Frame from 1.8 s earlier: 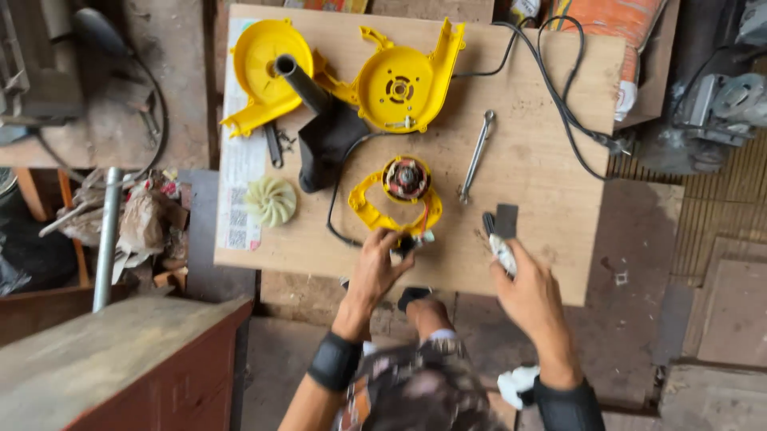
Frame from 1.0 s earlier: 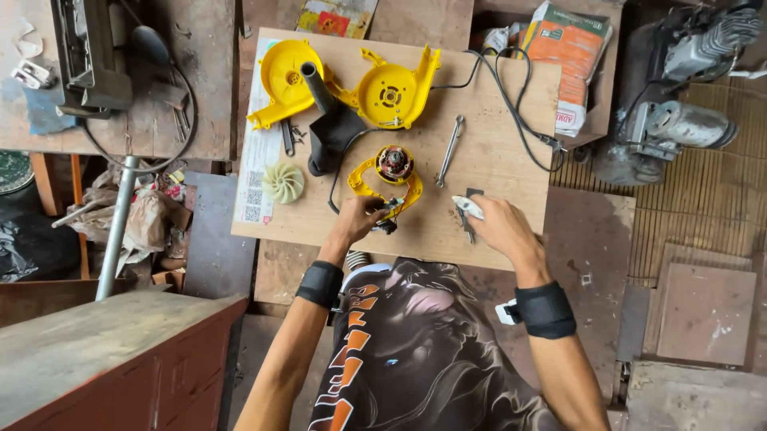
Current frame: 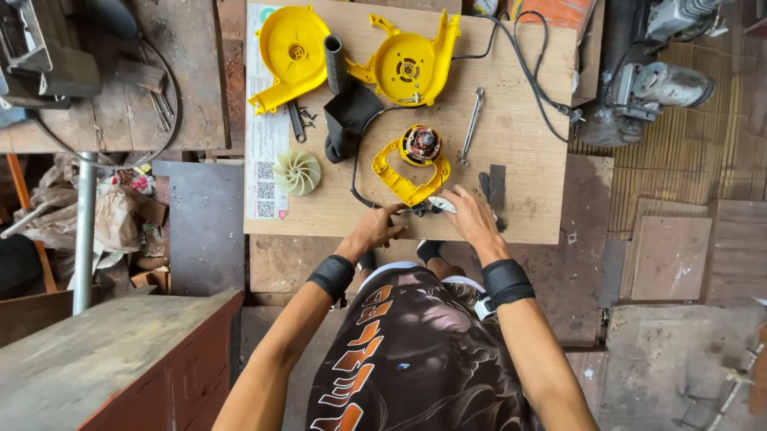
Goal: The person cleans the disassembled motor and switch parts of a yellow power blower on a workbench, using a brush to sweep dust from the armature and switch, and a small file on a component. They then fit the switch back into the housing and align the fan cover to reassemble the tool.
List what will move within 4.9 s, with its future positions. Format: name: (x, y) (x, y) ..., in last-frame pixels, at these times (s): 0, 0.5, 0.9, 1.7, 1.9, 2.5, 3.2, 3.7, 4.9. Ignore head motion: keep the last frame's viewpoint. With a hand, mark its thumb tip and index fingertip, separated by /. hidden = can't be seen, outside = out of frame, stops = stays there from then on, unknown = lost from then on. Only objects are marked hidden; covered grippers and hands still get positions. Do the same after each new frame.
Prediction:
white-handled brush: (446, 205) (451, 207) (466, 180) (450, 202) (458, 191) (445, 209) (442, 219) (440, 216) (443, 213)
black trigger switch: (413, 210) (414, 214) (414, 208) (408, 202) (409, 201) (405, 222) (411, 225) (411, 226) (413, 219)
left hand: (405, 229)/(405, 208) (415, 222)/(414, 221) (415, 216)/(414, 215) (410, 211)/(414, 205) (409, 210)/(414, 205) (400, 224)/(404, 213) (400, 227)/(401, 218) (402, 230)/(399, 223) (402, 216)/(398, 204)
right hand: (446, 211)/(439, 193) (450, 215)/(444, 195) (454, 184)/(454, 177) (446, 198)/(444, 197) (452, 191)/(450, 187) (432, 201)/(432, 202) (421, 217)/(423, 217) (419, 215)/(423, 215) (423, 212)/(427, 212)

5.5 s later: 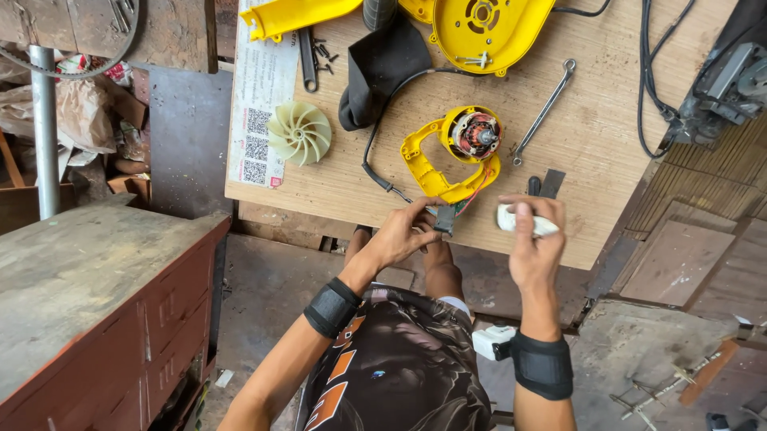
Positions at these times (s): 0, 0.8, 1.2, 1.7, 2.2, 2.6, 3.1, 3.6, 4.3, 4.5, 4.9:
white-handled brush: (523, 221) (480, 221) (490, 237) (501, 218) (484, 208) (486, 211) (474, 212) (473, 217) (462, 210) stops
black trigger switch: (443, 218) (433, 215) (439, 217) (434, 199) (445, 188) (447, 198) (447, 209) (451, 206) (449, 194) stops
yellow housing with motor: (454, 151) (454, 151) (454, 151) (454, 151) (454, 151) (454, 151) (454, 151) (454, 151) (469, 154) (476, 156) (475, 155)
left hand: (442, 235)/(443, 201) (450, 245)/(439, 199) (447, 241)/(441, 198) (445, 216)/(440, 191) (458, 206)/(444, 175) (442, 211)/(439, 189) (441, 226)/(427, 212) (436, 205)/(440, 197) (438, 191)/(441, 183) (442, 191)/(445, 183) (438, 193)/(451, 178)
right hand: (513, 208)/(501, 215) (463, 223)/(475, 218) (475, 230)/(486, 230) (499, 216)/(496, 196) (472, 204)/(481, 185) (474, 210)/(483, 197) (471, 217)/(480, 190) (464, 227)/(467, 206) (450, 216)/(467, 192) (448, 217)/(468, 189) (447, 210)/(470, 186)

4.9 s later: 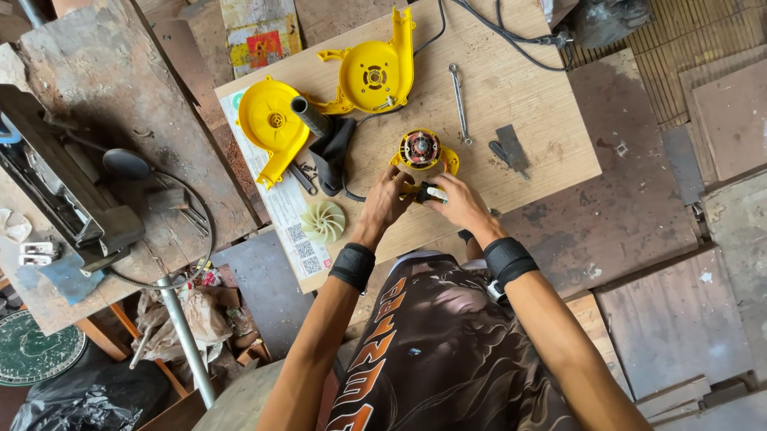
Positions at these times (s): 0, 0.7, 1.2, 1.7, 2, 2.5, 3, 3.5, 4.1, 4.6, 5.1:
white-handled brush: (439, 194) (448, 189) (465, 181) (462, 189) (458, 192) (472, 190) (469, 191) stops
black trigger switch: (422, 192) (424, 196) (429, 181) (434, 179) (439, 183) stops
left hand: (412, 196)/(413, 182) (426, 211)/(415, 189) (428, 195)/(416, 185) (434, 192)/(423, 175) (435, 180)/(433, 172) (434, 179)/(432, 178) (433, 177)/(434, 174) (432, 179)/(434, 175) (441, 174)/(432, 176) (440, 174)/(439, 176) (440, 174)/(440, 176)
right hand: (426, 203)/(430, 179) (443, 197)/(439, 183) (452, 193)/(463, 169) (453, 194)/(461, 186) (447, 194)/(455, 182) (455, 186)/(461, 180) stops

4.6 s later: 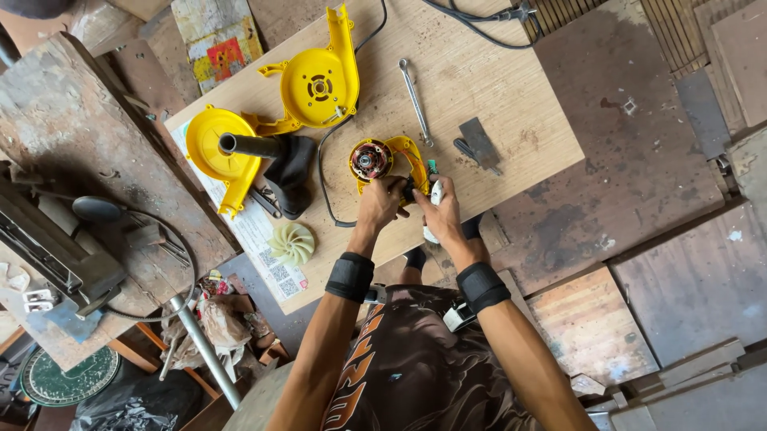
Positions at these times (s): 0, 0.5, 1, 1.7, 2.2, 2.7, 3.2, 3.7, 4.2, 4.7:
left hand: (403, 181)/(405, 181) (404, 181)/(406, 181) (407, 177)/(407, 175) (403, 180)/(404, 176) (402, 183)/(403, 180) (404, 183)/(406, 181) (405, 183)/(407, 180) (407, 184)/(406, 186) (405, 186)/(405, 182) (419, 205)/(415, 182)

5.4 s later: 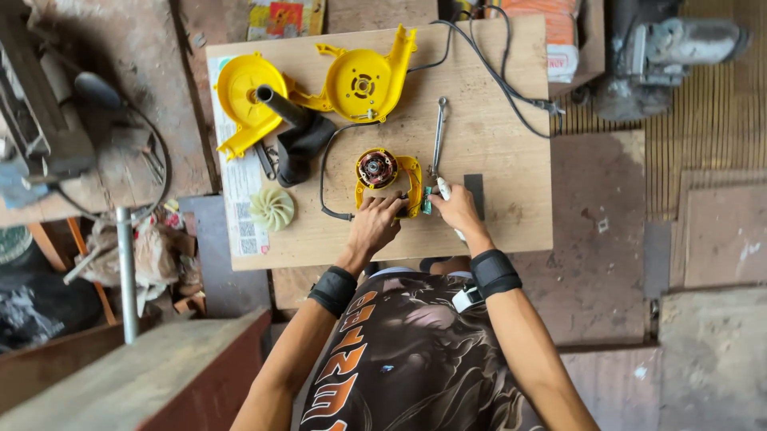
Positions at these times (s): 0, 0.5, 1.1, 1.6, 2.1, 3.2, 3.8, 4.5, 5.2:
left hand: (395, 222)/(404, 199) (398, 218)/(396, 194) (407, 216)/(409, 195) (404, 202)/(415, 176) (404, 190)/(412, 178) (402, 187)/(413, 171) (416, 212)/(401, 183) (416, 211)/(403, 187) (416, 216)/(404, 194)
right hand: (430, 198)/(434, 194) (420, 195)/(421, 187) (420, 195)/(420, 184) (425, 196)/(426, 183) (424, 193)/(427, 179) (426, 186)/(427, 175) (422, 186)/(425, 175) (423, 185)/(427, 186) (426, 188)/(420, 185)

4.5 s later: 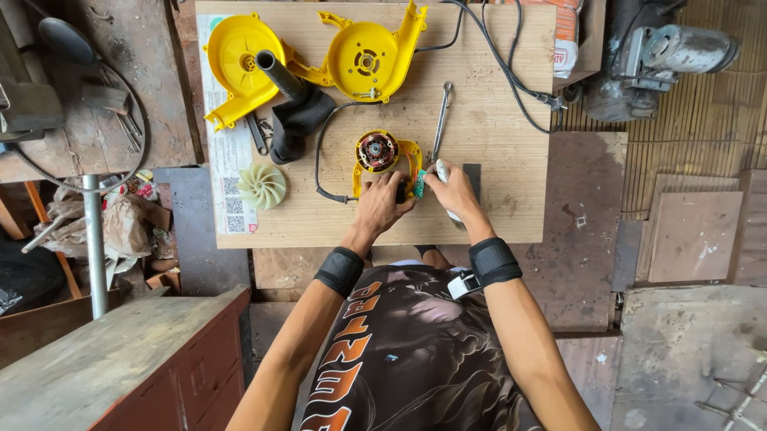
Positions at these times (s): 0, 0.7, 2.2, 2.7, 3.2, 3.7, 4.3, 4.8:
left hand: (416, 202)/(404, 175) (416, 207)/(404, 183) (413, 205)/(402, 180) (414, 202)/(399, 182) (416, 200)/(403, 178) (420, 200)/(404, 179) (420, 203)/(409, 165) (417, 191)/(413, 161)

